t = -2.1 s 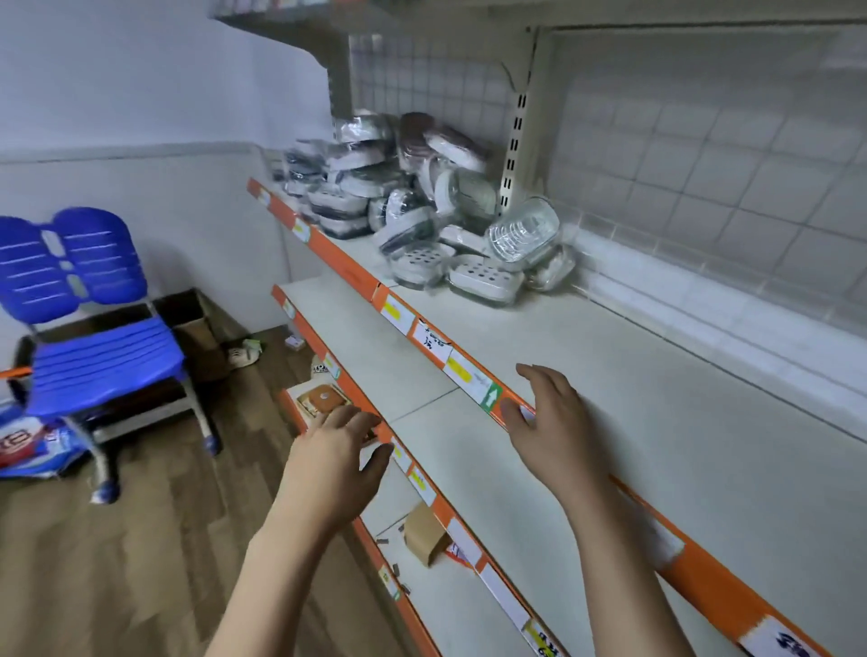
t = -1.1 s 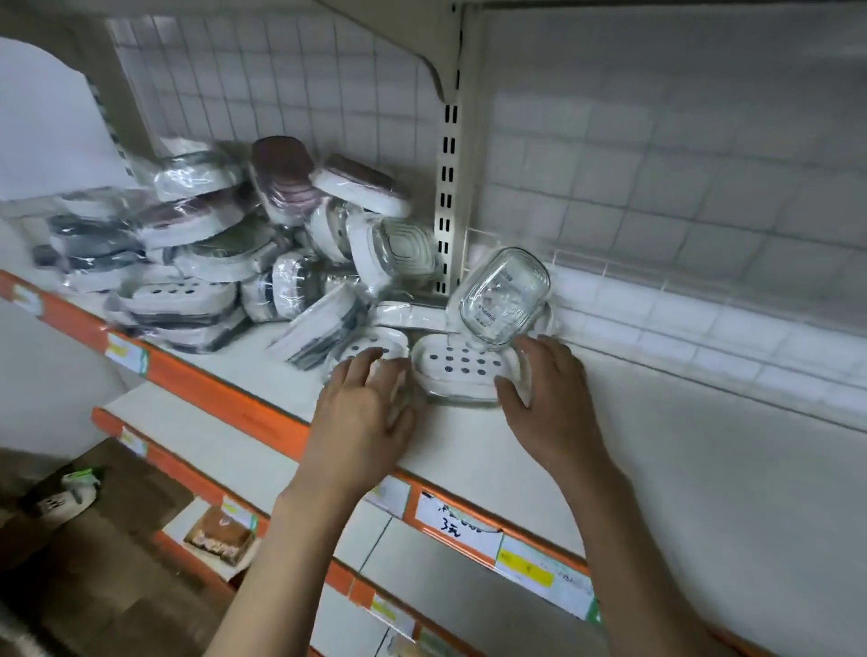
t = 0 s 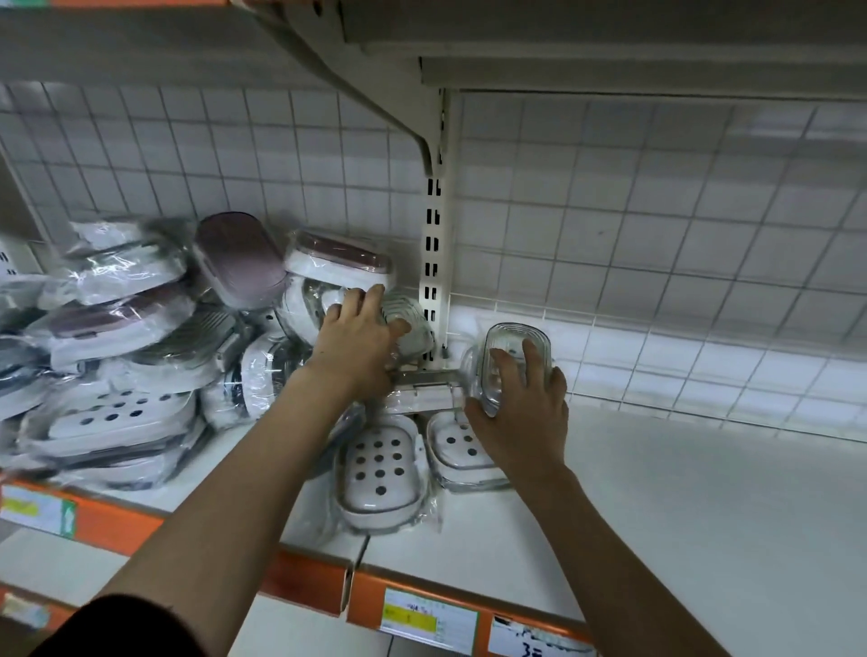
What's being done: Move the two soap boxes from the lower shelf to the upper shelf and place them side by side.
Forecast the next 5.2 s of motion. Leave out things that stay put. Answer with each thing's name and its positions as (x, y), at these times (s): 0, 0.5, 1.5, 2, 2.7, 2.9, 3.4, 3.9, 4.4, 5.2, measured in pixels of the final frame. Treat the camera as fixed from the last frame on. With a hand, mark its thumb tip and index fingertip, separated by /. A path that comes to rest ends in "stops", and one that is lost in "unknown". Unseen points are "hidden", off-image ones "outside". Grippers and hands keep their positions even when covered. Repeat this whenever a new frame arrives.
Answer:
green-lidded soap box: (513, 366) (550, 391) (851, 542) outside outside outside outside outside outside outside
green-lidded soap box: (393, 326) (393, 325) (674, 486) outside outside outside outside outside outside outside
left hand: (395, 372)/(407, 317) (390, 359)/(409, 317) (740, 547)/(684, 472) outside outside outside outside outside outside outside
right hand: (471, 400)/(493, 352) (497, 429)/(530, 375) (797, 585)/(809, 510) outside outside outside outside outside outside outside

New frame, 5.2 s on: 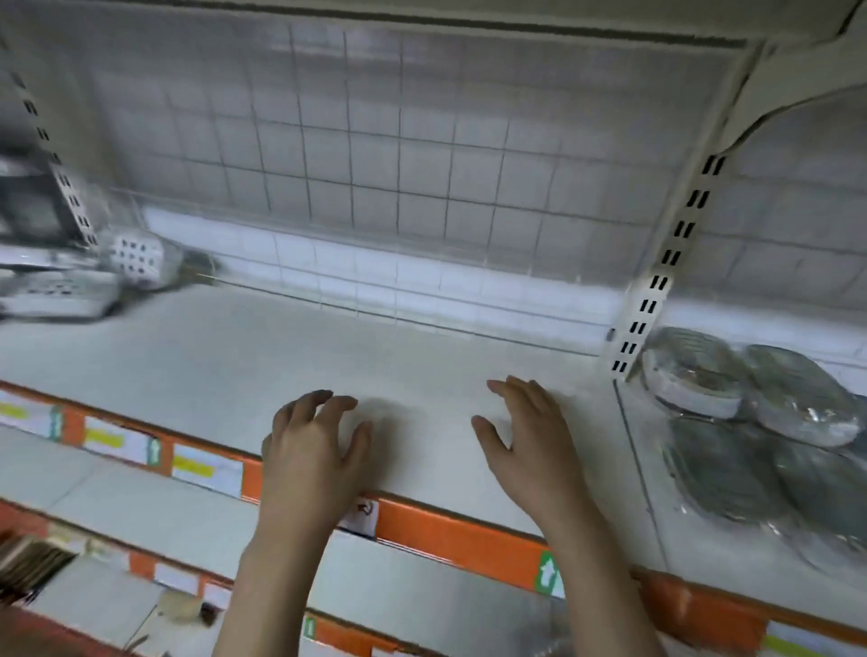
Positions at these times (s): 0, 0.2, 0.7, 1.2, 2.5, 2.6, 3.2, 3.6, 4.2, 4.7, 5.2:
green-lidded soap box with perforated base: (61, 294) (61, 294) (61, 294) (61, 294) (75, 304) (91, 312) (164, 388) (276, 445) (737, 498) outside outside
green-lidded soap box with perforated base: outside outside outside outside outside outside (56, 340) (204, 376) (506, 403) (654, 439) (696, 455)
left hand: (366, 423)/(353, 416) (204, 422)/(204, 415) outside outside outside outside (2, 350)/(21, 317) (198, 464)/(145, 344) (524, 496)/(466, 386) (735, 534)/(639, 386) (782, 539)/(685, 452)
right hand: (477, 412)/(485, 375) (331, 415)/(344, 378) (35, 394)/(61, 359) (58, 316)/(83, 292) (94, 321)/(167, 261) (106, 331)/(152, 287) (231, 434)/(228, 367) (337, 494)/(362, 423) (714, 532)/(773, 455) (842, 557)/outside outside

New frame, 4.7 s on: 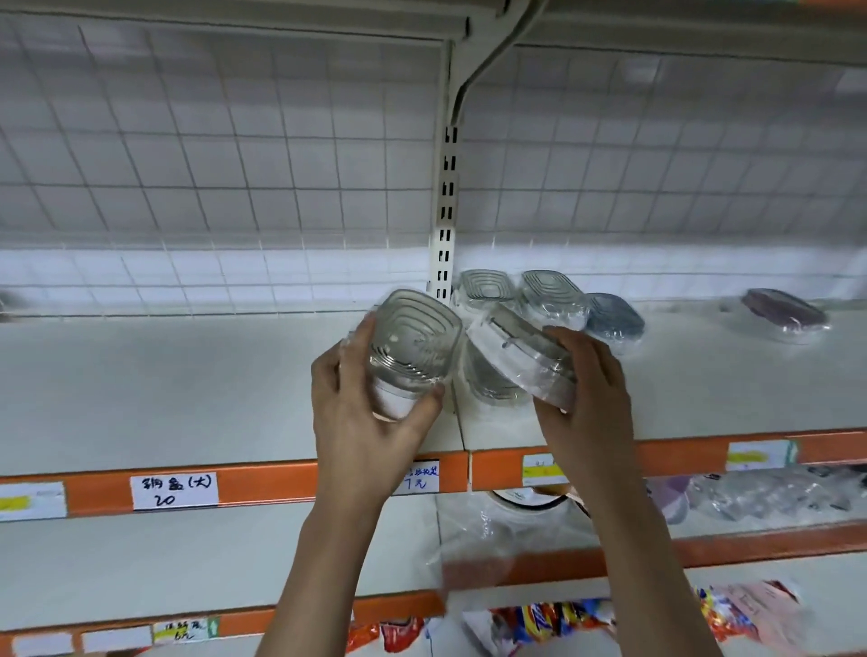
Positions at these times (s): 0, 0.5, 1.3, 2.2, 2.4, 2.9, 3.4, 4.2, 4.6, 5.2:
green-lidded soap box with perforated base: (523, 356) (591, 354) (586, 347) stops
green-lidded soap box with perforated base: (410, 350) (469, 358) (512, 346) (504, 350) stops
left hand: (441, 393)/(371, 311) (503, 394)/(446, 356) (556, 362)/(485, 328) (244, 425)/(222, 400) outside outside outside outside outside outside
right hand: (539, 394)/(544, 330) (616, 386)/(615, 334) (578, 380)/(578, 339) (368, 379)/(370, 343) (145, 449)/(155, 405) outside outside outside outside outside

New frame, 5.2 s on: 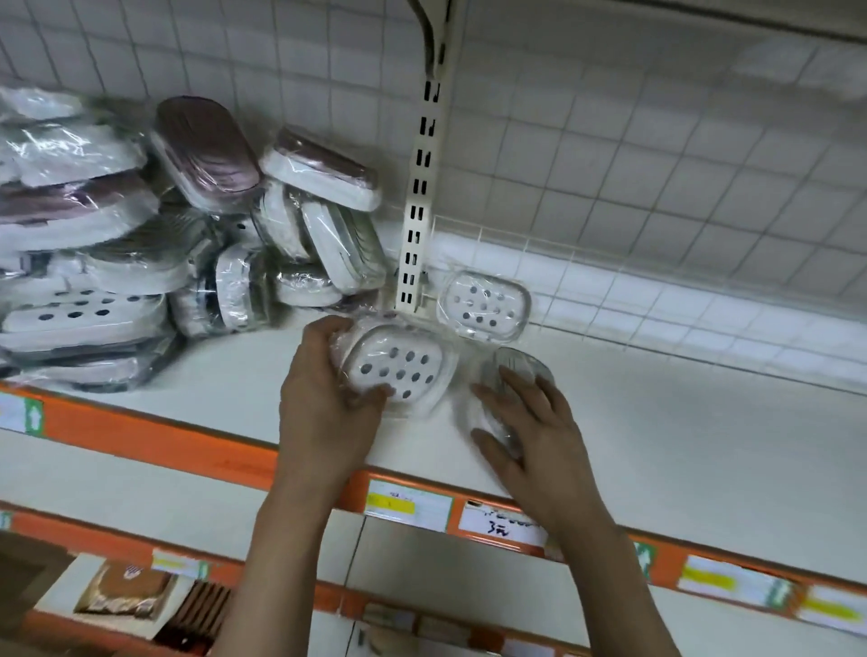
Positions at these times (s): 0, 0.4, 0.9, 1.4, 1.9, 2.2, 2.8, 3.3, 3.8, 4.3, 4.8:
blue-lidded soap box: (394, 364) (614, 422) outside outside outside outside outside outside outside outside outside
green-lidded soap box: (516, 393) (724, 456) outside outside outside outside outside outside outside stops
left hand: (385, 390)/(355, 328) (597, 459)/(570, 382) (813, 559)/outside outside outside outside outside outside outside outside outside
right hand: (477, 427)/(472, 388) (724, 503)/(726, 452) outside outside outside outside outside outside outside outside outside

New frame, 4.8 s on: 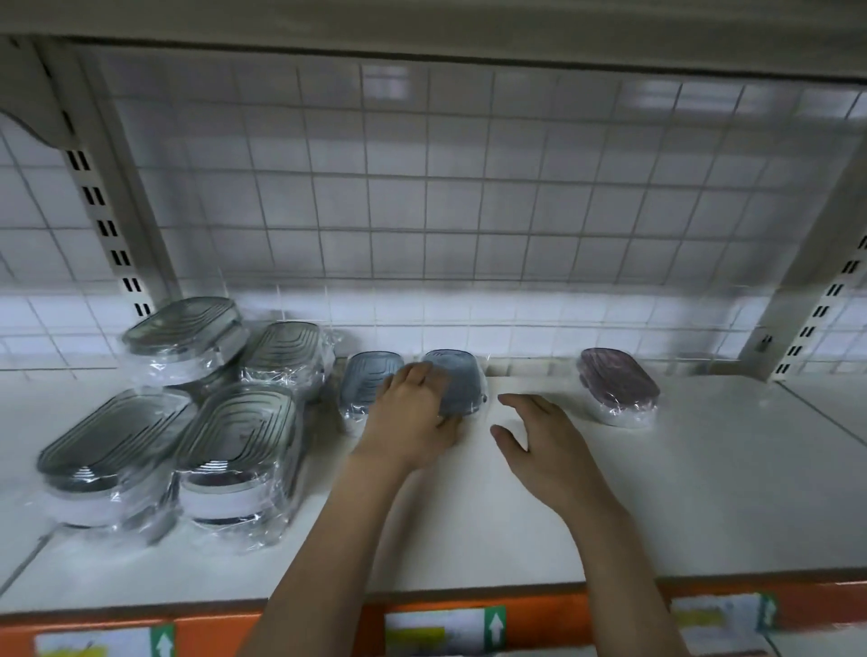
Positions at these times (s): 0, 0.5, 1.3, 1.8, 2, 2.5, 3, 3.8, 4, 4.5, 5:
left hand: (459, 405)/(446, 359) (121, 456)/(96, 429) outside unknown
right hand: (496, 423)/(497, 391) (242, 424)/(243, 387) outside outside outside outside outside outside outside outside outside

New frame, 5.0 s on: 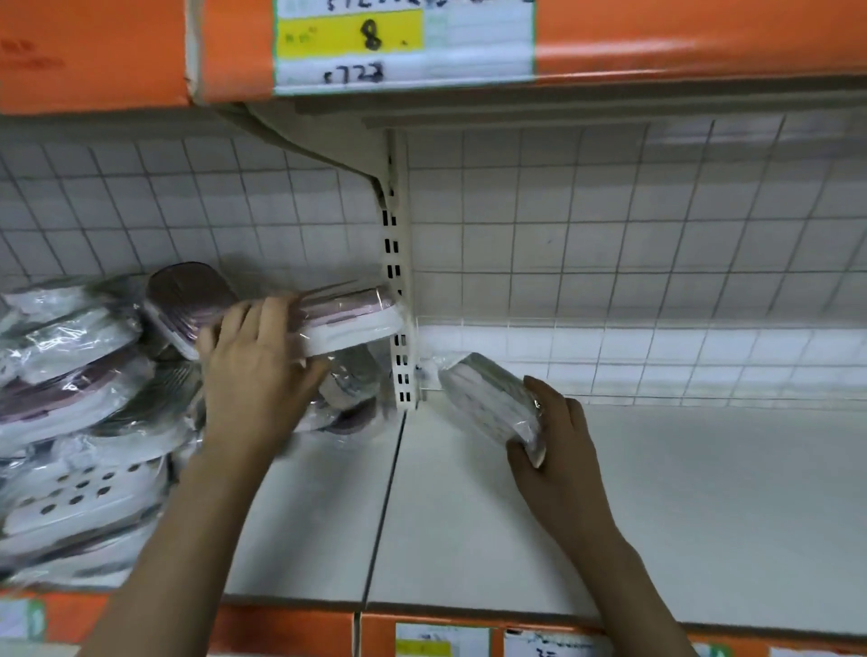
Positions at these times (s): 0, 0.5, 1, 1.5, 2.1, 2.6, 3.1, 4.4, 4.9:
green-lidded soap box with perforated base: (492, 402) outside outside outside outside outside outside outside outside
purple-lidded soap box: (339, 320) (684, 491) (850, 498) (838, 480) outside outside outside outside outside
left hand: (322, 353)/(291, 307) (739, 522)/(711, 458) outside outside/(824, 453) outside outside outside outside outside
right hand: (520, 445)/(522, 378) outside outside outside outside outside outside outside outside

